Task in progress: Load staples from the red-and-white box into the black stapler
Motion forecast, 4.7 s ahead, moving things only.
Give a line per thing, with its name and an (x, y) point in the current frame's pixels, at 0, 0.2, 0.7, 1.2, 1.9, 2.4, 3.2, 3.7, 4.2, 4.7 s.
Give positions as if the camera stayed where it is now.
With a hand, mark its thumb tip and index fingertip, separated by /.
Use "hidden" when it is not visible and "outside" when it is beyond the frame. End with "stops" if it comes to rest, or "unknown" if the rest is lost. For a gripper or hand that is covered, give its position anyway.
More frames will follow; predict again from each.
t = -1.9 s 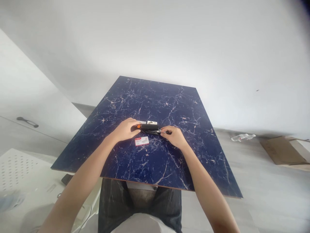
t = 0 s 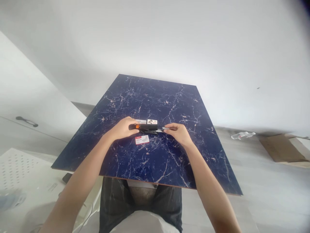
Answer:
black stapler with orange button: (146, 127) (146, 128) (146, 128) (146, 128) (146, 128) (146, 128) (154, 128) (161, 129) (159, 131) (159, 131)
red-and-white staple box: (142, 140) (142, 140) (142, 140) (142, 140) (142, 140) (142, 140) (142, 140) (147, 133) (151, 138) (151, 137)
silver strip of staples: (166, 128) (165, 128) (160, 131) (160, 130) (161, 131) hidden hidden hidden hidden hidden
left hand: (138, 130)/(140, 127) (138, 130)/(140, 127) (138, 130)/(139, 127) (138, 130)/(139, 127) (138, 132)/(139, 127) (138, 131)/(141, 125) (151, 137)/(154, 124) (151, 138)/(152, 129) (148, 143)/(156, 129) (142, 128)/(148, 119)
right hand: (164, 130)/(164, 127) (164, 131)/(165, 128) (162, 132)/(161, 132) (162, 132)/(161, 131) (168, 130)/(168, 130) (161, 135)/(162, 134) (160, 128)/(161, 124) (160, 130)/(163, 123) (158, 132)/(160, 125) (157, 132)/(161, 125)

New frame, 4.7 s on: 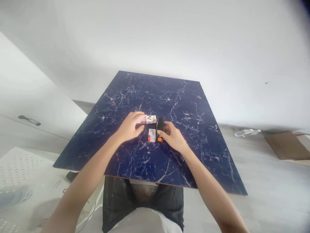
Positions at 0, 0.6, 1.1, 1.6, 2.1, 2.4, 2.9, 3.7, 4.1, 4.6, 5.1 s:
black stapler with orange button: (160, 129) (159, 129) (160, 130) (160, 130) (160, 129) (160, 129) (160, 128) (212, 119) (215, 119) (215, 121) (215, 121)
red-and-white staple box: (152, 135) (152, 135) (152, 135) (152, 135) (152, 135) (152, 136) (153, 136) (204, 125) stops
red-and-white staple box: (142, 121) (138, 128) (152, 130) (153, 130) (153, 130) (152, 130) (153, 129) (203, 120) stops
small white box with dark picture: (151, 119) (151, 119) (151, 119) (152, 120) (154, 122) (154, 121) (154, 121) (202, 114) (204, 114) (202, 115) (202, 115)
left hand: (143, 126)/(148, 117) (139, 133)/(144, 125) (154, 143)/(157, 130) (147, 123)/(151, 119) (150, 131)/(155, 124) (151, 144)/(155, 123) (152, 143)/(156, 120) (204, 132)/(206, 113) (208, 131)/(207, 112) (165, 124)/(167, 119) (158, 129)/(160, 124)
right hand: (159, 131)/(162, 124) (159, 131)/(162, 123) (159, 131)/(161, 123) (159, 131)/(162, 123) (159, 131)/(162, 123) (159, 131)/(162, 123) (158, 136)/(161, 123) (211, 123)/(213, 118) (215, 120)/(222, 113) (169, 124)/(167, 116) (160, 129)/(156, 122)

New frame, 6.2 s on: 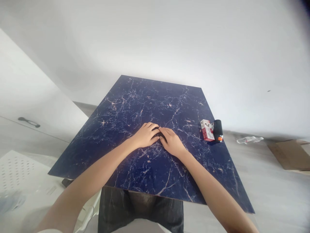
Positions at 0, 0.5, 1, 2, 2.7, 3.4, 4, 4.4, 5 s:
black stapler with orange button: (218, 130) (218, 130) (218, 130) (218, 130) (212, 127) (124, 121) (122, 121) (121, 121) (119, 121)
red-and-white staple box: (208, 135) (208, 135) (208, 135) (208, 135) (201, 132) (115, 127) (111, 124) hidden hidden
red-and-white staple box: (207, 129) (207, 129) (207, 129) (207, 129) (200, 127) (118, 120) (116, 119) hidden hidden
small white box with dark picture: (205, 123) (205, 123) (205, 123) (205, 123) (199, 121) (120, 114) (117, 114) stops
left hand: (159, 137)/(161, 132) (159, 137)/(161, 132) (159, 137)/(161, 132) (159, 137)/(162, 132) (159, 137)/(162, 132) (112, 112)/(115, 110) (118, 130)/(118, 115) (117, 127)/(117, 125) (117, 125)/(115, 124)
right hand: (162, 136)/(157, 129) (162, 136)/(157, 129) (162, 136)/(157, 129) (164, 135)/(159, 127) (206, 127)/(211, 128) (120, 119)/(129, 112) (130, 110)/(127, 113) (138, 116)/(131, 117) (136, 115)/(135, 114)

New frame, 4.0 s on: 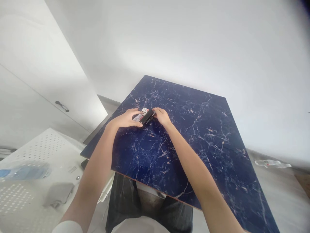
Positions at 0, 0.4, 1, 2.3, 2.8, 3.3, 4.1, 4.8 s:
red-and-white staple box: (137, 119) hidden hidden (144, 111) (154, 128) (147, 124) stops
red-and-white staple box: (140, 115) hidden hidden hidden hidden hidden (133, 116) (133, 116)
left hand: (143, 126)/(143, 112) (142, 123)/(142, 121) (142, 122)/(139, 119) (148, 114)/(147, 109) (148, 115)/(147, 109) (147, 113)/(148, 107) (160, 131)/(166, 132) (183, 148)/(183, 135)
right hand: (154, 109)/(150, 111) (161, 116)/(155, 116) (160, 115)/(159, 113) (162, 120)/(159, 115) (160, 124)/(159, 119) (157, 126)/(156, 121) (194, 140)/(191, 137) (179, 151)/(181, 134)

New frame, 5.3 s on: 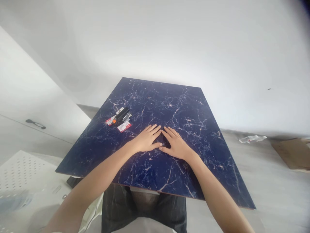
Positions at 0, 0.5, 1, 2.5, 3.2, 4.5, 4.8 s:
black stapler with orange button: (121, 116) (121, 116) (121, 116) (121, 116) (124, 115) (154, 137) (154, 136)
red-and-white staple box: (111, 120) (111, 120) (111, 120) (111, 120) hidden (147, 130) (147, 130)
small white box with dark picture: (120, 111) (120, 111) (120, 111) (120, 111) (123, 109) (157, 130) (157, 130)
left hand: (162, 144)/(162, 131) (161, 146)/(163, 131) (161, 145)/(162, 131) (161, 145)/(162, 132) (125, 118)/(127, 112) (145, 136)/(149, 133) (144, 136)/(148, 133)
right hand: (160, 148)/(160, 130) (160, 148)/(160, 131) (160, 147)/(160, 131) (160, 146)/(160, 130) (161, 144)/(160, 132) (166, 141)/(163, 136) (179, 138)/(177, 136)

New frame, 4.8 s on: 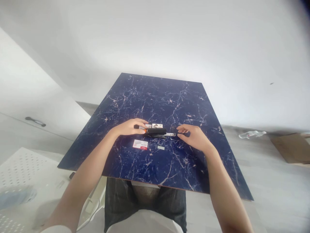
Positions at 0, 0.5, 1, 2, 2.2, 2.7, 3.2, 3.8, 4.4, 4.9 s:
silver strip of staples: (161, 148) (161, 146) (169, 133) stops
left hand: (144, 131)/(148, 129) (142, 125)/(145, 123) stops
right hand: (180, 134)/(177, 131) (164, 147)/(163, 148) (173, 134)/(171, 134) stops

